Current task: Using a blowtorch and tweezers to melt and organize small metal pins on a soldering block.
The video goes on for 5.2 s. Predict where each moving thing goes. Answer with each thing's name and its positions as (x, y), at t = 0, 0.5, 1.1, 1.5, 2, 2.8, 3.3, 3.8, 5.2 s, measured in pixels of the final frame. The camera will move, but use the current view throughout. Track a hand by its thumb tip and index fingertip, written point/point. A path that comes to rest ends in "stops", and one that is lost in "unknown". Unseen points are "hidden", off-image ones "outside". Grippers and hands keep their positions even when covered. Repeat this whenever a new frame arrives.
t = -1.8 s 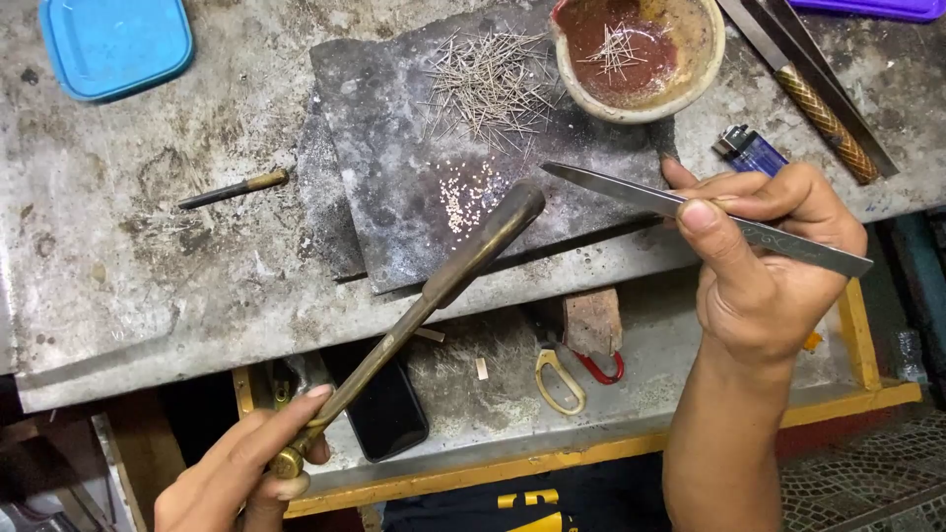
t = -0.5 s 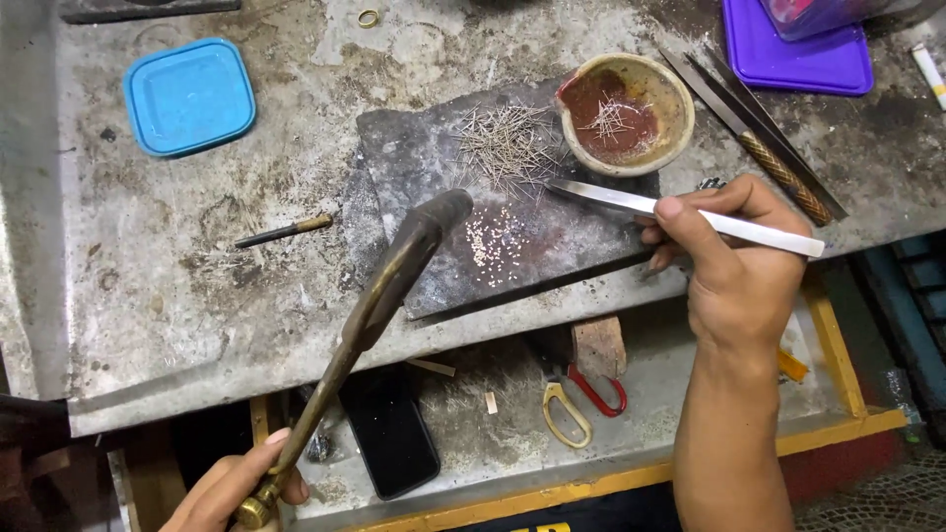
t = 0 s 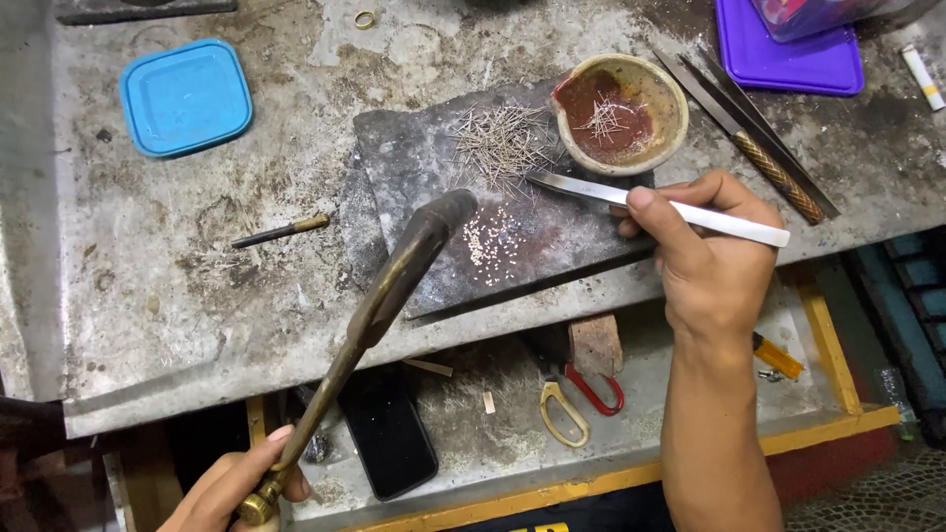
brass blowtorch: (353, 344) (350, 346) (352, 346) (351, 346) (357, 348) (356, 351) (359, 352) (401, 357) (427, 362)
steel tweezers: (659, 207) (664, 208) (630, 198) (671, 208) (729, 256) (722, 262) (689, 288) (758, 302) (734, 326)
small bunch of metal pins: hidden hidden (504, 164) (520, 169) (563, 209) stops
left hand: (267, 509)/(287, 427) (267, 512)/(284, 432) (264, 515)/(284, 435) (277, 523)/(285, 432) (272, 524)/(288, 435) outside/(284, 438) (273, 529)/(290, 441) (296, 531)/(335, 435) (297, 500)/(351, 422)
right hand: (634, 190)/(653, 209) (640, 190)/(663, 210) (596, 176)/(618, 197) (644, 190)/(671, 213) (706, 235)/(732, 264) (691, 238)/(726, 250) (645, 251)/(680, 275) (747, 282)/(781, 305) (722, 314)/(754, 328)

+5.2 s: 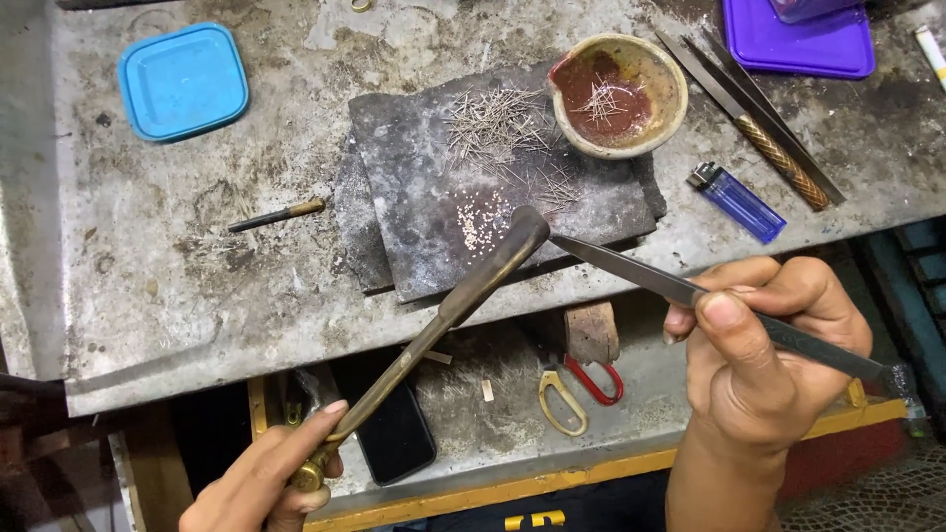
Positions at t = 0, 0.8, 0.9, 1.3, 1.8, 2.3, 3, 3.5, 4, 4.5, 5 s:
brass blowtorch: (420, 346) (408, 343) (403, 340) (394, 342) (384, 351) (373, 353) (366, 361) (365, 360) (373, 363) (412, 353) (420, 342)
steel tweezers: (727, 310) (729, 303) (736, 299) (749, 282) (726, 243) (702, 226) (683, 214) (692, 216) (684, 222) (681, 225) (676, 231)
left hand: (290, 478)/(343, 403) (288, 508)/(336, 417) (288, 510)/(328, 414) (297, 525)/(318, 416) (280, 514)/(309, 427) (266, 514)/(299, 426) (293, 529)/(293, 428) (289, 527)/(293, 429) (298, 526)/(296, 429) (295, 500)/(333, 415) (304, 450)/(348, 399)
right hand: (716, 298)/(748, 313) (723, 292)/(754, 306) (734, 291)/(768, 301) (758, 275)/(786, 289) (732, 236)/(755, 252) (708, 219)/(735, 235) (677, 205)/(705, 221) (685, 205)/(714, 223) (679, 212)/(705, 225) (669, 215)/(698, 226) (663, 223)/(698, 233)

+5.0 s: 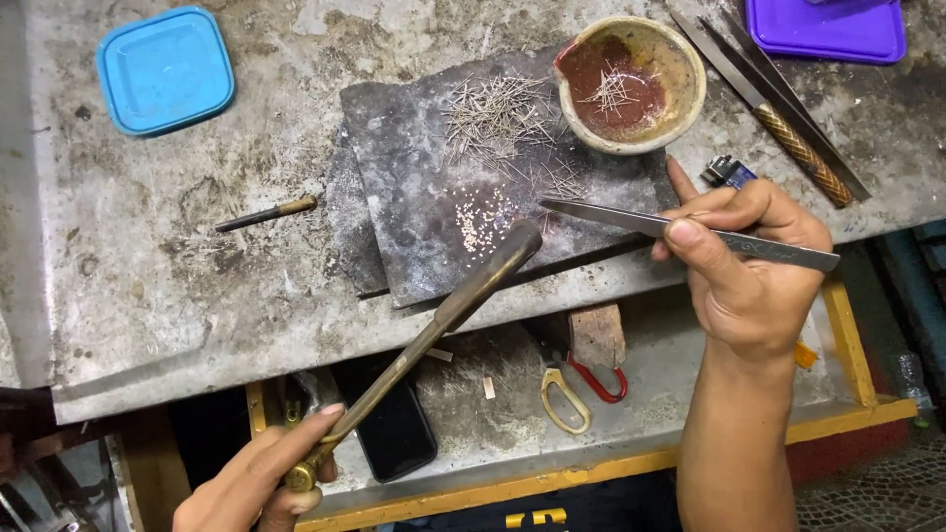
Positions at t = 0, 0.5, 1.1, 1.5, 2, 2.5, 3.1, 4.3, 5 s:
brass blowtorch: (417, 349) (418, 344) (421, 343) (412, 348) (333, 344) (334, 348) (336, 350) (342, 353) (345, 349)
steel tweezers: (689, 233) (688, 233) (687, 233) (693, 230) (795, 178) (725, 230) (713, 237) (742, 256) (767, 213)
left hand: (295, 465)/(341, 411) (301, 471)/(339, 408) (307, 459)/(344, 404) (284, 498)/(339, 414) (281, 528)/(267, 419) outside/(267, 423) outside/(271, 427) outside/(275, 433) (253, 521)/(270, 436)
right hand: (674, 225)/(713, 235) (676, 225)/(709, 236) (672, 225)/(708, 236) (681, 220)/(707, 230) (782, 151)/(826, 182) (702, 215)/(744, 233) (694, 223)/(732, 237) (727, 240)/(759, 256) (720, 196)/(752, 212)

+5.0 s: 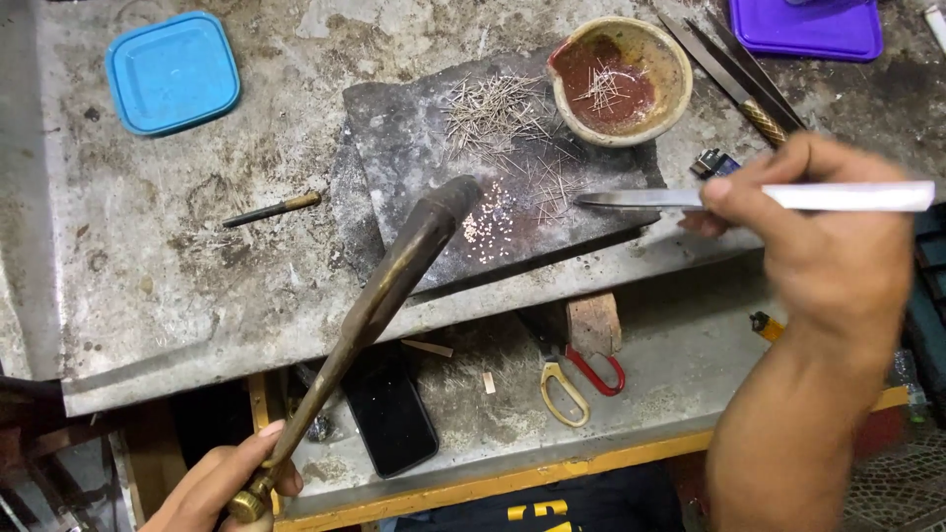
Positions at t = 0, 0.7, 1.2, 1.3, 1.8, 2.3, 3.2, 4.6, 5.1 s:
brass blowtorch: (349, 340) (383, 341) (409, 322) (412, 316) (417, 307) (417, 305) (393, 316) (352, 320) (340, 329)
steel tweezers: (754, 197) (775, 173) (672, 203) (671, 202) (674, 203) (671, 204) (696, 195) (728, 212) (725, 186)
left hand: (260, 507)/(277, 424) (274, 508)/(314, 417) (307, 454)/(337, 388) (313, 445)/(341, 381) (323, 425)/(348, 370) (320, 426)/(347, 367) (280, 451)/(330, 386) (264, 510)/(286, 415) (270, 506)/(278, 415)
right hand: (710, 182)/(739, 196) (734, 165)/(792, 169) (653, 191)/(679, 198) (653, 191)/(679, 198) (658, 190)/(682, 197) (655, 192)/(678, 198) (690, 184)/(709, 201) (708, 214)/(732, 209) (697, 180)/(736, 186)

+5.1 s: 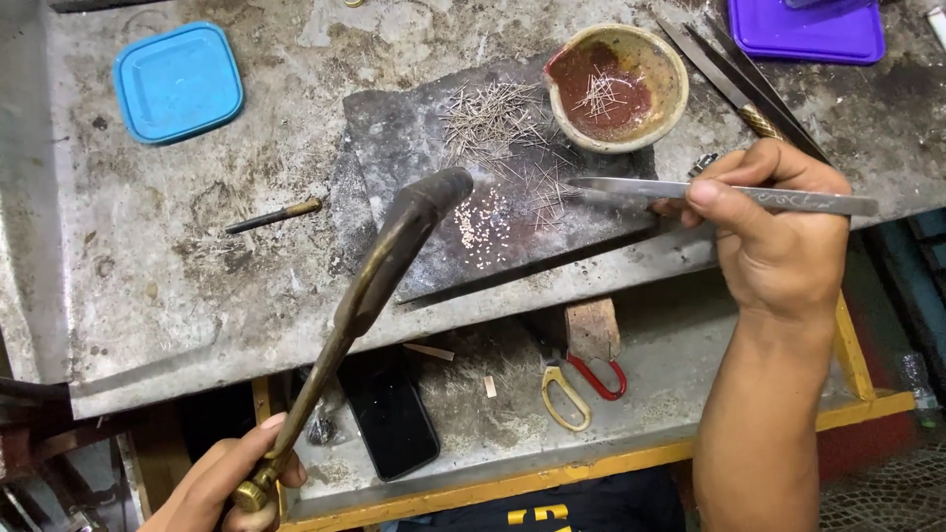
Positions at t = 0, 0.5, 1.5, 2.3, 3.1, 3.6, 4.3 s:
brass blowtorch: (341, 334) (339, 334) (341, 336) (335, 337) (339, 337) (378, 346) (421, 347)
steel tweezers: (721, 194) (719, 188) (758, 268) (741, 238) (760, 293) (780, 298) (736, 310)
left hand: (271, 508)/(279, 419) (270, 503)/(280, 420) (269, 507)/(280, 424) (272, 508)/(273, 418) (273, 509)/(275, 420) (285, 514)/(308, 424) (303, 479)/(345, 415)
right hand: (693, 187)/(732, 193) (683, 180)/(719, 190) (725, 233)/(748, 267) (712, 225)/(747, 248) (691, 268)/(735, 272) (723, 266)/(772, 282) (730, 305)/(760, 313)

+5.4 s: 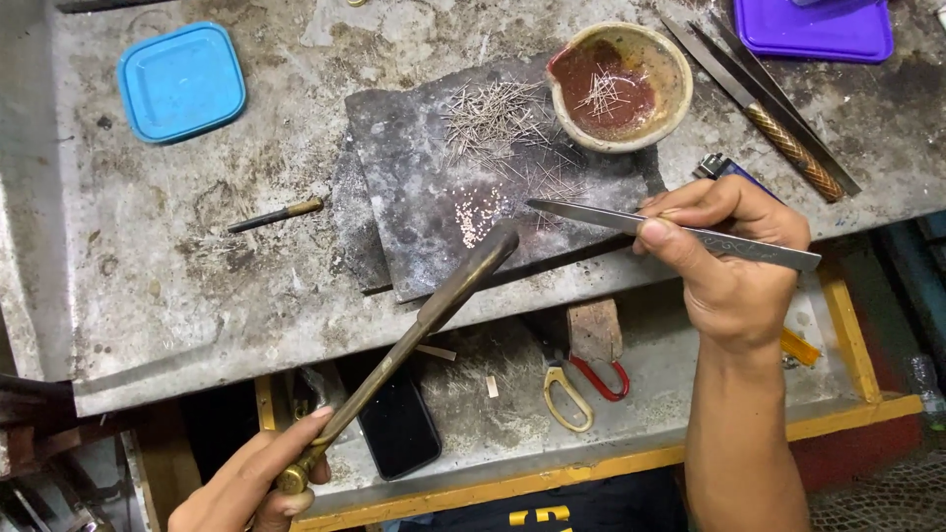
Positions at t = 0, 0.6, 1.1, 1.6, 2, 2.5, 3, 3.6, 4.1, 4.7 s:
brass blowtorch: (404, 347) (403, 343) (405, 342) (407, 338) (408, 337) (406, 339) (363, 339) (358, 334) (355, 336) (365, 338)
steel tweezers: (674, 232) (672, 232) (672, 232) (669, 234) (666, 233) (669, 233) (729, 170) (754, 245) (711, 248) (681, 304)
left hand: (291, 477)/(327, 415) (293, 461)/(335, 410) (295, 461)/(333, 406) (299, 460)/(334, 404) (297, 450)/(337, 400) (294, 456)/(333, 405) (282, 509)/(289, 419) (271, 497)/(289, 414) (272, 514)/(285, 422) (277, 516)/(290, 421)
right hand: (646, 224)/(680, 230) (642, 223)/(681, 231) (645, 222)/(679, 231) (637, 224)/(675, 232) (636, 225)/(675, 233) (638, 224)/(674, 232) (707, 132)/(736, 157) (716, 253)/(757, 237) (667, 242)/(700, 243) (610, 278)/(654, 289)

